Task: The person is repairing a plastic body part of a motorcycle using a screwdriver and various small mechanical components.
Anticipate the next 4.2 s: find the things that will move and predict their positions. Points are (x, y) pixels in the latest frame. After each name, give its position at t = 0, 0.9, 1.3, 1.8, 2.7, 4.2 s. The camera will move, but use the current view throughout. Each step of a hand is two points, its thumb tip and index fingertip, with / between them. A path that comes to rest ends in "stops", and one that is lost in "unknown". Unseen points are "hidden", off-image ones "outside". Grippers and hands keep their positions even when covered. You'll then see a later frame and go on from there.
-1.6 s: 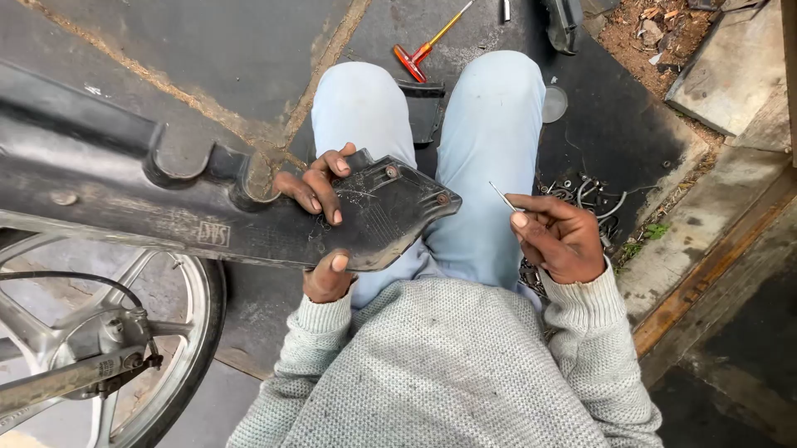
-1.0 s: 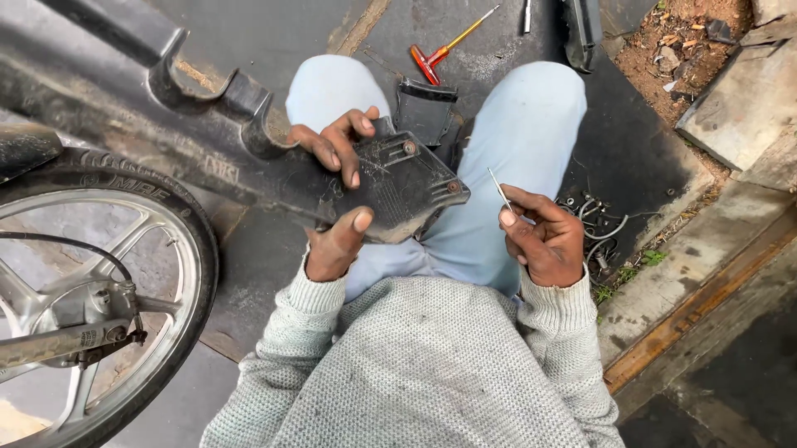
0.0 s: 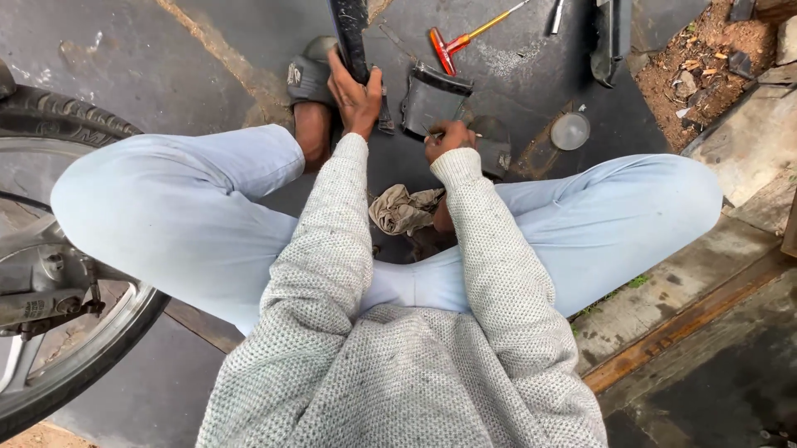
long black plastic body panel: (349, 19) (352, 46) (359, 49) (355, 48) (358, 22) (354, 6)
small thin metal screwdriver: (430, 136) (409, 148) (407, 152) (409, 149) hidden hidden
left hand: (375, 72)/(329, 50) (380, 77)/(348, 64) (382, 73)/(353, 59) (379, 73)/(354, 62) (387, 70)/(368, 62) (387, 70)/(368, 62)
right hand: (430, 139)/(432, 129) (410, 149)/(412, 144) (407, 152)/(406, 145) (410, 150)/(410, 146) (423, 178)/(415, 173) (412, 161)/(409, 156)

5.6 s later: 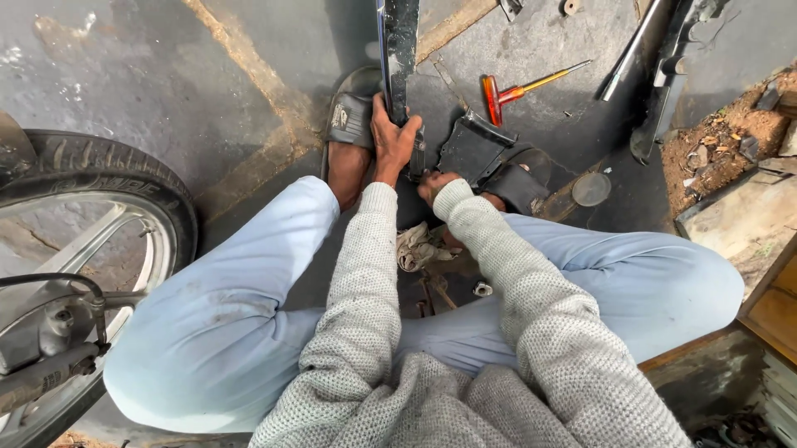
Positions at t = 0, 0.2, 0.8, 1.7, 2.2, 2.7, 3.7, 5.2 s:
long black plastic body panel: (398, 50) (399, 50) (399, 47) (395, 49) (387, 41) (385, 46) (394, 66) (414, 132)
left hand: (416, 116)/(396, 96) (419, 116)/(400, 97) (416, 116)/(398, 95) (415, 115)/(397, 96) (408, 116)/(393, 93) (404, 113)/(391, 93) (415, 104)/(400, 81) (411, 113)/(381, 82)
right hand: (433, 189)/(425, 171) (424, 186)/(425, 180) (429, 183)/(426, 174) (430, 193)/(424, 188) (426, 191)/(421, 188) (414, 189)/(412, 169) (421, 175)/(421, 167) (437, 176)/(428, 157)

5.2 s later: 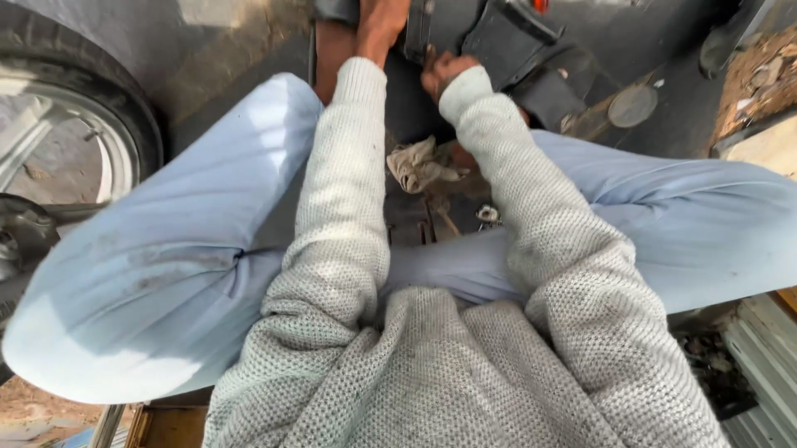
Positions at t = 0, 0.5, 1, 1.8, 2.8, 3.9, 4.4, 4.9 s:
long black plastic body panel: (418, 27) hidden hidden (409, 34) (398, 26) outside outside outside
right hand: (440, 88)/(431, 63) (438, 102)/(419, 75) (426, 68)/(426, 61) (430, 96)/(432, 78) (425, 85)/(418, 66) (414, 89)/(420, 67) (409, 95)/(410, 87) (414, 91)/(415, 91)

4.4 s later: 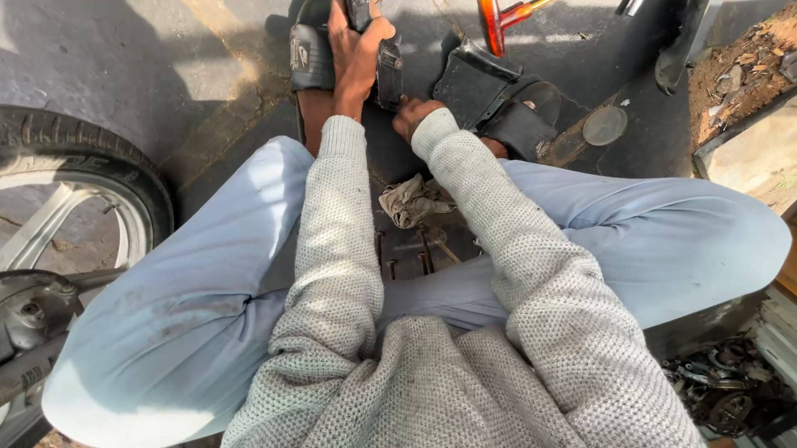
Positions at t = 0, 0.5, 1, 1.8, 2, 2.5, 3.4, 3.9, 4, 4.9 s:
long black plastic body panel: (360, 12) (381, 28) (373, 12) (371, 4) (372, 8) (366, 9) outside outside outside (368, 9)
left hand: (389, 29)/outside (400, 35)/(372, 12) (398, 37)/(366, 0) (396, 27)/(373, 5) (396, 25)/outside (391, 34)/(361, 1) (396, 25)/outside (389, 30)/outside (392, 30)/outside (392, 35)/outside
right hand: (410, 124)/(411, 117) (414, 120)/(416, 120) (416, 114)/(418, 110) (415, 112)/(421, 114) (411, 120)/(416, 120) (411, 121)/(416, 118) (412, 116)/(409, 103) (422, 126)/(416, 116) (431, 139)/(415, 126) (421, 117)/(422, 115)

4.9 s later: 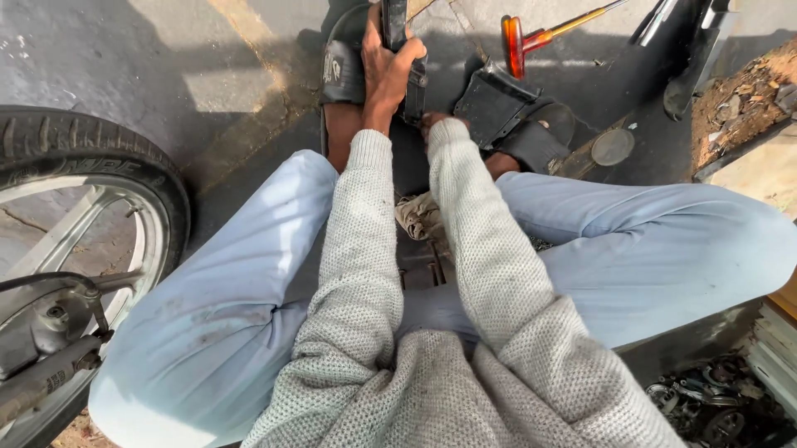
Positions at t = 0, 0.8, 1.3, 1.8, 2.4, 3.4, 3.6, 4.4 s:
long black plastic body panel: (395, 20) (389, 18) outside outside (339, 169) hidden hidden (376, 0)
small thin metal screwdriver: hidden hidden hidden (545, 24) hidden hidden hidden (440, 127)
left hand: (418, 46)/outside (416, 52)/(381, 14) (403, 10)/outside (435, 6)/outside unknown
right hand: (432, 124)/(432, 122) (424, 128)/(423, 124) (392, 101)/(396, 102) (559, 29)/(561, 9) (736, 269)/(687, 256) unknown

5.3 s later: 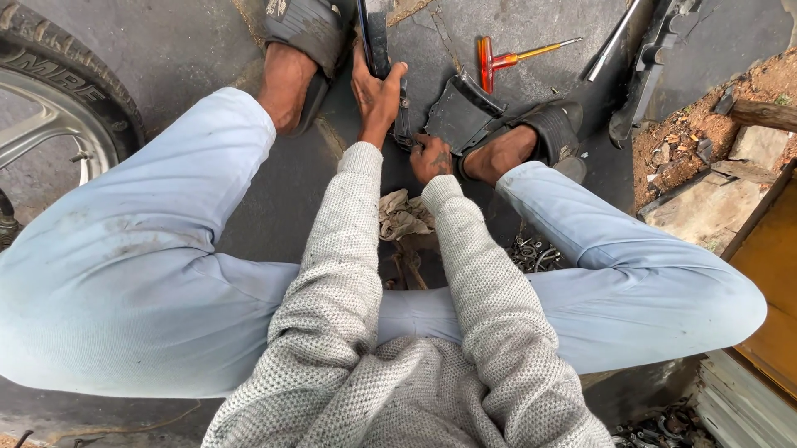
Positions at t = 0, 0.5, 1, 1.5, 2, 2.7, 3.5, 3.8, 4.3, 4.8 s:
long black plastic body panel: (375, 19) (389, 3) outside (400, 6) (400, 6) (395, 14) (392, 6) (388, 3) outside (400, 3)
left hand: (402, 65)/(377, 37) (418, 68)/(389, 40) (415, 71)/(392, 36) (416, 68)/(394, 34) (414, 70)/(391, 35) (413, 71)/(393, 36) (413, 65)/(392, 32) (409, 69)/(389, 39) (411, 73)/(392, 40) (413, 71)/(391, 33)
right hand: (419, 146)/(415, 135) (411, 159)/(407, 151) (413, 161)/(408, 156) (406, 161)/(407, 153) (414, 153)/(409, 148) (408, 154)/(412, 152) (409, 160)/(404, 153) (410, 157)/(413, 152) (408, 144)/(409, 140) (405, 146)/(404, 141)

